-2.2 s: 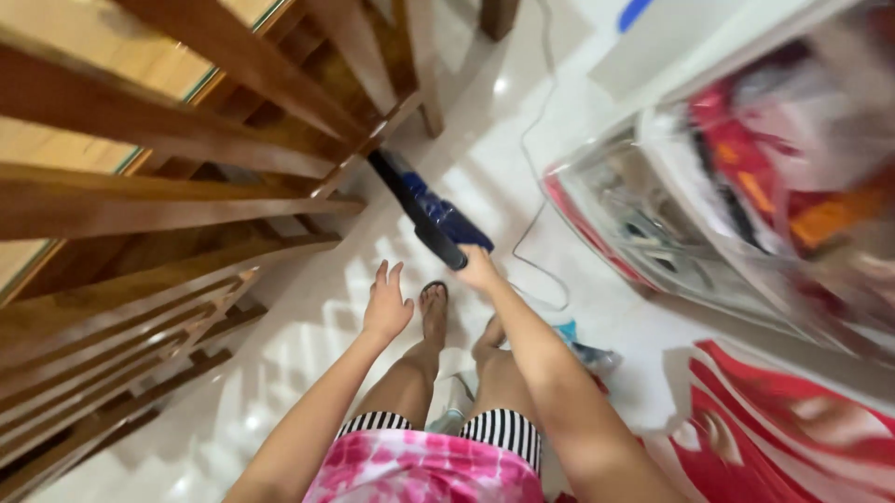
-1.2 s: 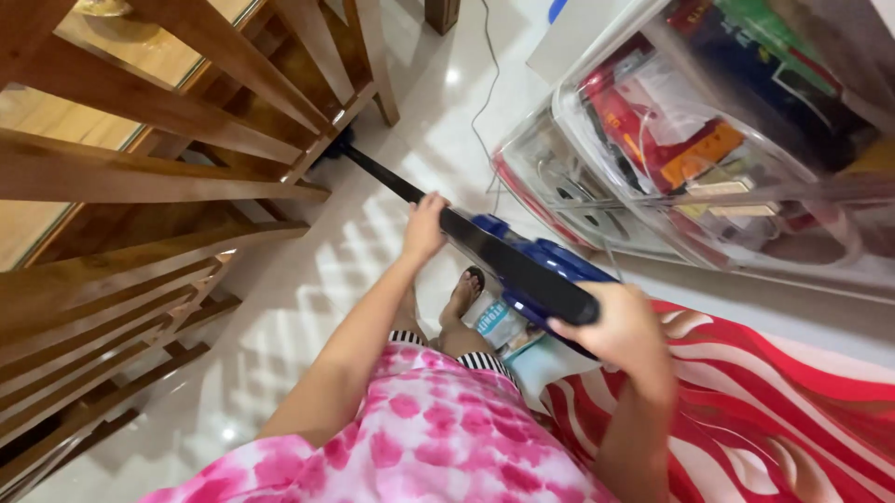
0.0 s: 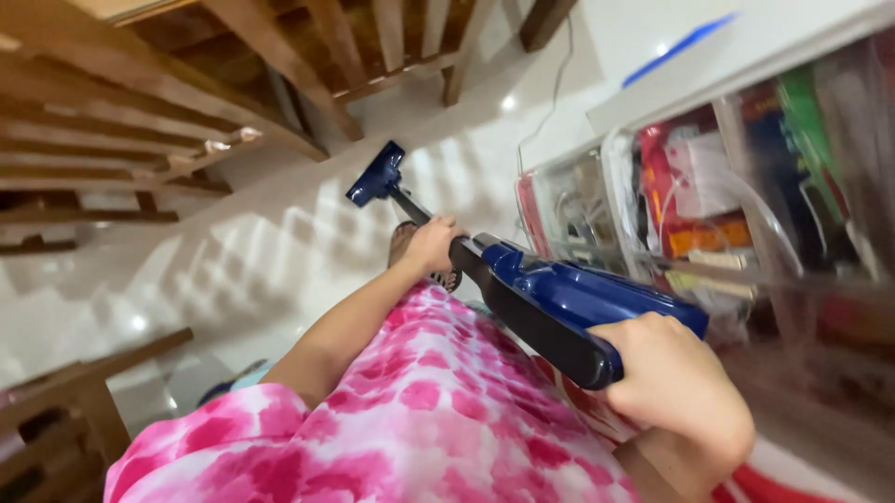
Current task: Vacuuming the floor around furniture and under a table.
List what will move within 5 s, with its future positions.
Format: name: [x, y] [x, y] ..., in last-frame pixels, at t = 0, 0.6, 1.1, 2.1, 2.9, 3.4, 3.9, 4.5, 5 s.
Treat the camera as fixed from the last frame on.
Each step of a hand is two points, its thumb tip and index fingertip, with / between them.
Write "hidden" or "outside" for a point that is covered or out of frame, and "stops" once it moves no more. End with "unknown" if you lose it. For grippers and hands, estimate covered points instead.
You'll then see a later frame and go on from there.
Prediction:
blue and black stick vacuum cleaner: [510, 275] [478, 196] [354, 151] [334, 190] [429, 145] [496, 58] [487, 93] outside [552, 34]
left hand: [450, 260]/[467, 235] [427, 221]/[433, 193] [332, 189]/[318, 173] [328, 231]/[303, 222] [394, 191]/[386, 180] [460, 117]/[444, 104] [440, 141]/[442, 136] [525, 26]/[524, 27] [499, 120]/[500, 114]
right hand: [602, 382]/[577, 351] [566, 241]/[544, 221] [419, 136]/[404, 121] [386, 139]/[374, 133] [496, 96]/[495, 82] outside outside outside outside

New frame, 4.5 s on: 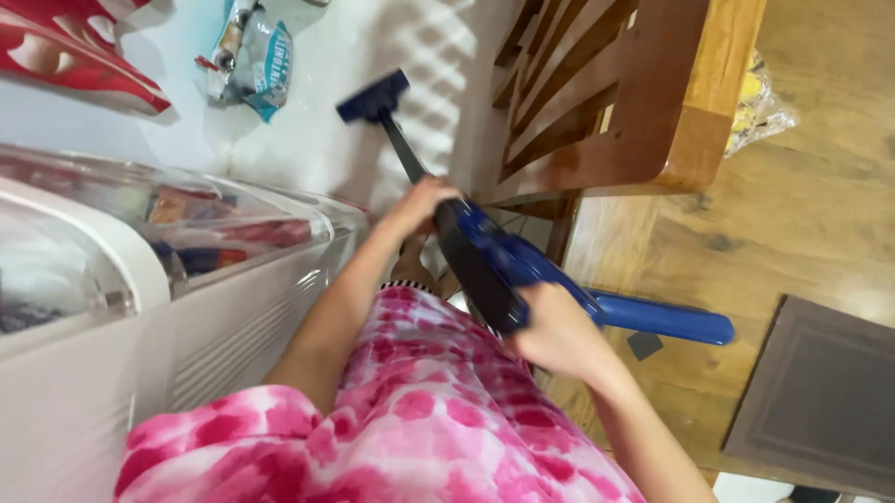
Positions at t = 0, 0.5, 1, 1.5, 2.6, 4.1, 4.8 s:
blue and black stick vacuum cleaner: [468, 238] [426, 201] [410, 203] [452, 235] [442, 270] [481, 442] [476, 475]
left hand: [452, 197]/[453, 199] [400, 157]/[405, 161] [391, 173]/[396, 173] [414, 222]/[414, 211] [401, 245]/[398, 233] [458, 365]/[463, 358] [463, 408]/[469, 379]
right hand: [507, 343]/[507, 319] [452, 288]/[446, 268] [455, 294]/[444, 282] [526, 321]/[508, 315] [481, 366]/[465, 341] outside outside

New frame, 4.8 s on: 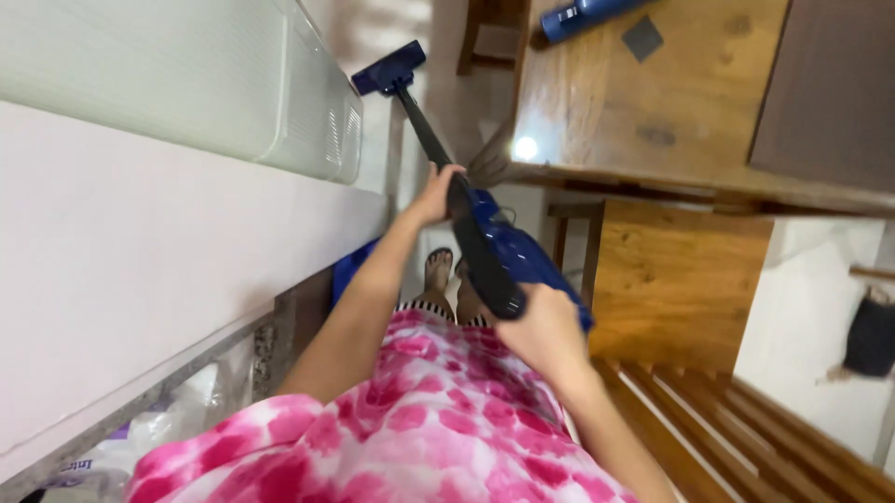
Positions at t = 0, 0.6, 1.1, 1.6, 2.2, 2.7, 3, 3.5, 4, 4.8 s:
blue and black stick vacuum cleaner: [473, 219] [478, 264] [509, 372] [487, 356] [540, 481] outside [612, 499] [560, 435] [521, 371] [513, 408]
left hand: [461, 208]/[462, 168] [470, 246]/[479, 214] [486, 322]/[492, 304] [464, 309]/[468, 291] [513, 411]/[520, 397] [558, 448]/[567, 440] [578, 411]/[588, 400] [549, 373]/[559, 373] [504, 398]/[527, 387] [509, 397]/[531, 392]
right hand: [484, 309]/[505, 298] [473, 370]/[494, 356] outside [517, 502]/[508, 473] outside outside outside outside [494, 480]/[498, 482] outside

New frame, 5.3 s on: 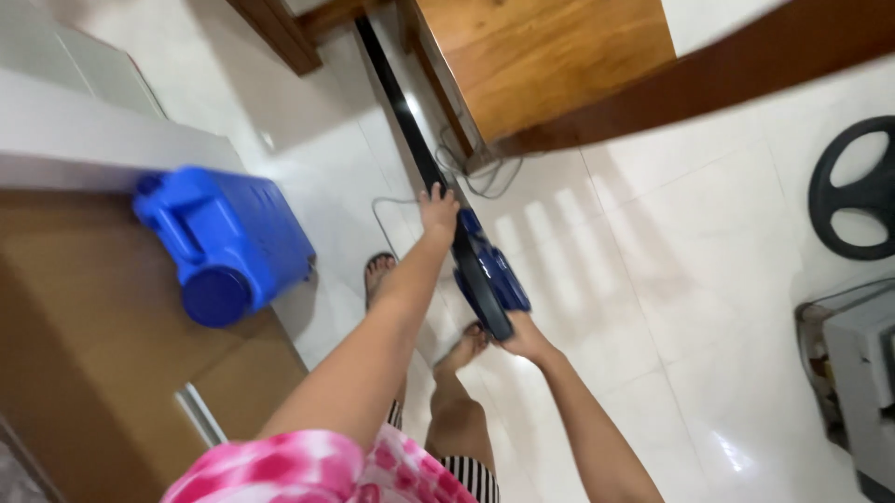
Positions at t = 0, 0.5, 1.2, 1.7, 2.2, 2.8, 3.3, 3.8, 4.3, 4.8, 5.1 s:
blue and black stick vacuum cleaner: [459, 224] [456, 268] [509, 309] [549, 374] [524, 388] [500, 385] [535, 444] [386, 365] [326, 324] [157, 213] [219, 231]
left hand: [450, 218]/[458, 205] [438, 246]/[454, 227] [477, 261]/[486, 242] [507, 326]/[520, 297] [491, 320]/[502, 303] [467, 328]/[470, 294] [505, 382]/[495, 358] [370, 304]/[366, 281] [318, 268]/[321, 250] [232, 233]/[189, 214] [240, 266]/[204, 259]
right hand: [492, 340]/[493, 330] [490, 398]/[492, 389] [594, 476]/[594, 466] outside outside outside outside outside outside [242, 326]/[246, 316] [315, 379]/[313, 365]

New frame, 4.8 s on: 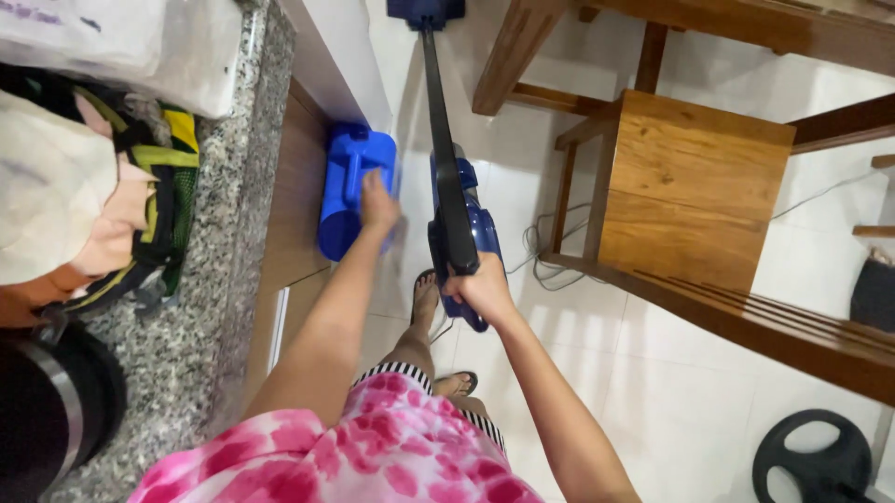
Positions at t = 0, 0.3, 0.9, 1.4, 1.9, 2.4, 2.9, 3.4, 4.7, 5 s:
blue and black stick vacuum cleaner: [453, 196] [453, 220] [442, 195] [480, 365] [472, 431] outside outside [449, 498] outside outside
blue plastic water jug: [357, 191] [355, 195] [371, 233] [366, 325] [356, 441] [345, 492] stops
left hand: [395, 200]/[380, 169] [360, 218]/[339, 195] [378, 234]/[362, 237] [370, 330]/[354, 330] [359, 446]/[345, 444] [362, 472]/[346, 465] outside [432, 410]/[446, 405] outside outside
right hand: [451, 293]/[456, 288] [462, 354]/[467, 344] [442, 305]/[450, 300] [497, 466]/[505, 456] outside/[505, 499] outside outside outside outside outside

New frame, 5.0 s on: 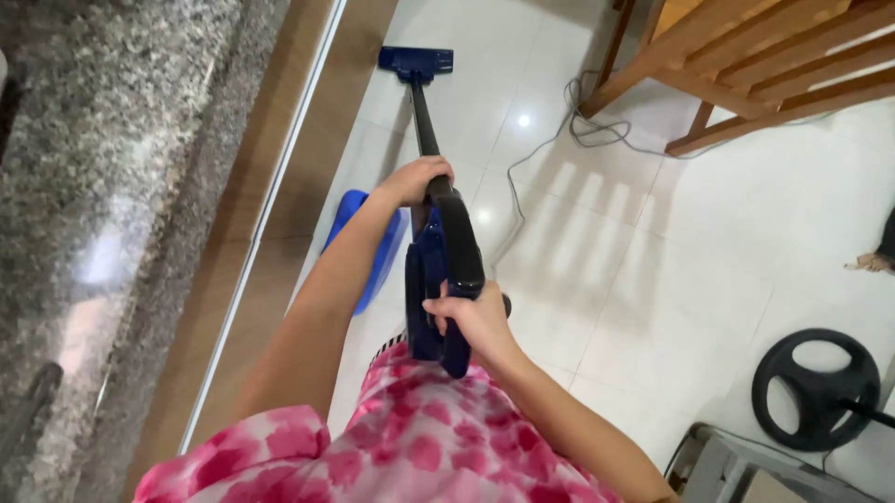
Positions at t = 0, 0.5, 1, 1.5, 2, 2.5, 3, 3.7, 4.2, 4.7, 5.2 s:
blue and black stick vacuum cleaner: [441, 224] [596, 342] [571, 255] [589, 155] [736, 319] [649, 277] [562, 101] [634, 153] [588, 44] [700, 69] [618, 143]
left hand: [434, 195]/[451, 185] [555, 317]/[568, 293] [527, 238]/[533, 218] [536, 164]/[539, 143] [673, 294]/[680, 278] [609, 249]/[628, 239] [544, 106]/[564, 82] [585, 161]/[604, 113] [547, 72]/[555, 25] [658, 96]/[677, 62] [598, 141]/[631, 126]
right hand: [436, 304]/[450, 304] [674, 476]/[703, 483] [662, 359]/[672, 343] [697, 228]/[697, 208] [851, 445]/[856, 423] [716, 367]/[725, 372] [562, 161]/[568, 167] [735, 241]/[713, 234] [687, 83]/[665, 84] [805, 111]/[814, 99] [665, 192]/[676, 212]

